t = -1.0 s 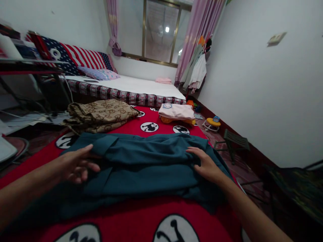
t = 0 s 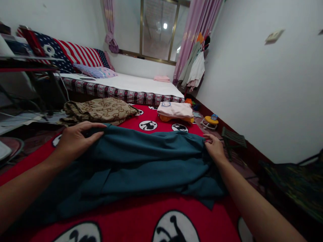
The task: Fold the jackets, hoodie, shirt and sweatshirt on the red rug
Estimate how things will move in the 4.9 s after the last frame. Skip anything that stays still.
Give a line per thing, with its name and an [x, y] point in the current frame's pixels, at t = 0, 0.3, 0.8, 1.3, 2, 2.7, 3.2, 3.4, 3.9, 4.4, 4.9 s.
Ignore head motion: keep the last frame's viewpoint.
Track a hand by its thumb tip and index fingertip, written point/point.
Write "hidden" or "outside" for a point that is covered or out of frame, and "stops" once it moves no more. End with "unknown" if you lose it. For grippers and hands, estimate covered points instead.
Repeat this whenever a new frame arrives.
dark teal jacket: [141, 165] [141, 164] [141, 165] [143, 167] [147, 166] [160, 161] [161, 161] stops
left hand: [104, 133]/[105, 127] [101, 134]/[102, 129] [92, 143]/[95, 139] [143, 150]/[143, 138] [135, 144]/[133, 135] [103, 161]/[112, 142] [83, 183]/[97, 163] [72, 157]/[69, 158] [65, 157]/[65, 155] [83, 151]/[74, 150] [114, 132]/[117, 139]
right hand: [205, 143]/[202, 136] [205, 147]/[194, 138] [200, 146]/[190, 141] [170, 140]/[170, 132] [146, 153]/[144, 145] [137, 171]/[135, 158] [124, 187]/[128, 164] [124, 186]/[129, 164] [113, 197]/[117, 172] [113, 196]/[117, 172] [96, 152]/[110, 136]

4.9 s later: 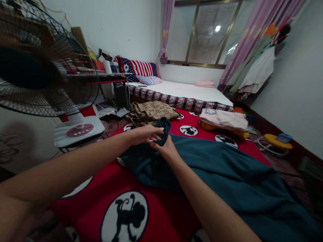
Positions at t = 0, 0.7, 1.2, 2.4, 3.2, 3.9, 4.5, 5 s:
dark teal jacket: [207, 168] [200, 166] [204, 167] [221, 177] [230, 181] [240, 175] [236, 183] [186, 161]
left hand: [168, 130]/[165, 136] [125, 157]/[123, 156] [139, 141]/[135, 144] [140, 131]/[142, 127] [183, 145]/[177, 132] [244, 124]/[242, 128] [213, 168]/[197, 146] [165, 144]/[166, 132]
right hand: [151, 142]/[159, 133] [157, 146]/[161, 140] [162, 144]/[164, 139] [162, 143]/[163, 141] [281, 199]/[286, 192] [285, 196]/[291, 186] [276, 208]/[303, 201] [220, 180]/[225, 172]

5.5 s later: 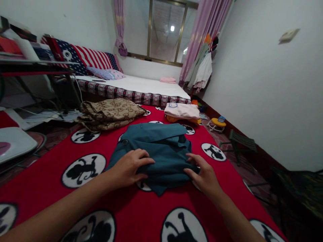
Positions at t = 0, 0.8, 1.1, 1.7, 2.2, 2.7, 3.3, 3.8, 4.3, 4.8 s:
dark teal jacket: [156, 153] [158, 159] [158, 160] [158, 162] [157, 161] [157, 162] [157, 161] [157, 160] stops
left hand: [148, 175]/[156, 164] [160, 139]/[161, 133] [155, 128]/[158, 125] [161, 141]/[168, 128] [159, 130]/[160, 129] [176, 142]/[177, 143] [153, 136]/[155, 133] [148, 155]/[151, 149] [154, 143]/[155, 141] [156, 147]/[156, 145]
right hand: [185, 167]/[186, 156] [172, 140]/[169, 132] [182, 139]/[181, 128] [179, 136]/[178, 130] [179, 139]/[177, 128] [181, 134]/[183, 120] [188, 135]/[187, 132] [177, 144]/[174, 143] [174, 150]/[173, 153] [178, 149]/[180, 148]

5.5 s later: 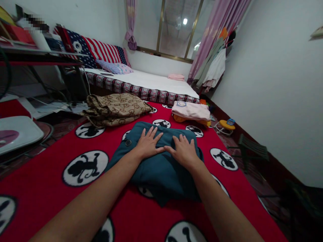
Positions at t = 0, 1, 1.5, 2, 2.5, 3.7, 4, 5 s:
left hand: [166, 148]/[163, 133] [149, 131]/[150, 120] [153, 134]/[160, 132] [149, 123]/[151, 119] [160, 137]/[164, 130] [168, 147]/[168, 146] [168, 148]/[167, 148] [138, 133]/[129, 139]
right hand: [163, 146]/[172, 136] [186, 128]/[181, 125] [167, 148]/[163, 150] [182, 133]/[182, 129] [190, 149]/[190, 143] [202, 144]/[195, 142] [202, 142]/[194, 139] [173, 148]/[171, 141]

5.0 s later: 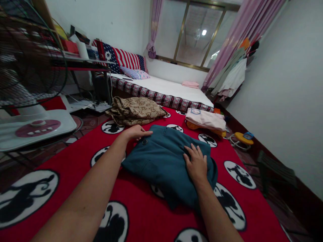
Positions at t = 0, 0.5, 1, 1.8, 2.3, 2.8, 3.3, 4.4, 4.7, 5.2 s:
dark teal jacket: [168, 163] [168, 162] [168, 163] [170, 162] [169, 157] [166, 150] [166, 148] [172, 163] [171, 162] [175, 163]
left hand: [155, 135]/[145, 140] [155, 138]/[152, 136] [157, 133]/[151, 123] [160, 141]/[152, 127] [183, 218]/[208, 174] [188, 156]/[191, 139] [176, 139]/[176, 134] [189, 165]/[188, 158] [195, 176]/[193, 165] [195, 146]/[196, 147]
right hand: [186, 154]/[184, 147] [186, 154]/[184, 148] [190, 152]/[194, 145] [193, 168]/[204, 164] [197, 165]/[216, 157] [213, 161]/[214, 151] [204, 158]/[198, 155] [209, 157]/[203, 147] [210, 158]/[202, 149] [204, 164]/[201, 165]

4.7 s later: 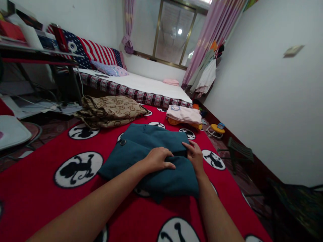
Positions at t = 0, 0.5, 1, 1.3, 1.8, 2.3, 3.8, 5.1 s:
dark teal jacket: [154, 160] [156, 160] [154, 159] [155, 160] [155, 160] [156, 160] [155, 161] [184, 114]
left hand: [177, 168]/[174, 159] [173, 141]/[175, 141] [172, 155]/[172, 150] [153, 138]/[152, 139] [152, 144]/[146, 145] [159, 151]/[150, 155] [143, 144]/[145, 129] [169, 125]/[166, 114]
right hand: [189, 150]/[182, 143] [183, 156]/[181, 158] [185, 148]/[181, 158] [183, 152]/[186, 156] [182, 150]/[184, 151] [177, 156]/[179, 155] [180, 156]/[181, 139] [185, 116]/[189, 112]

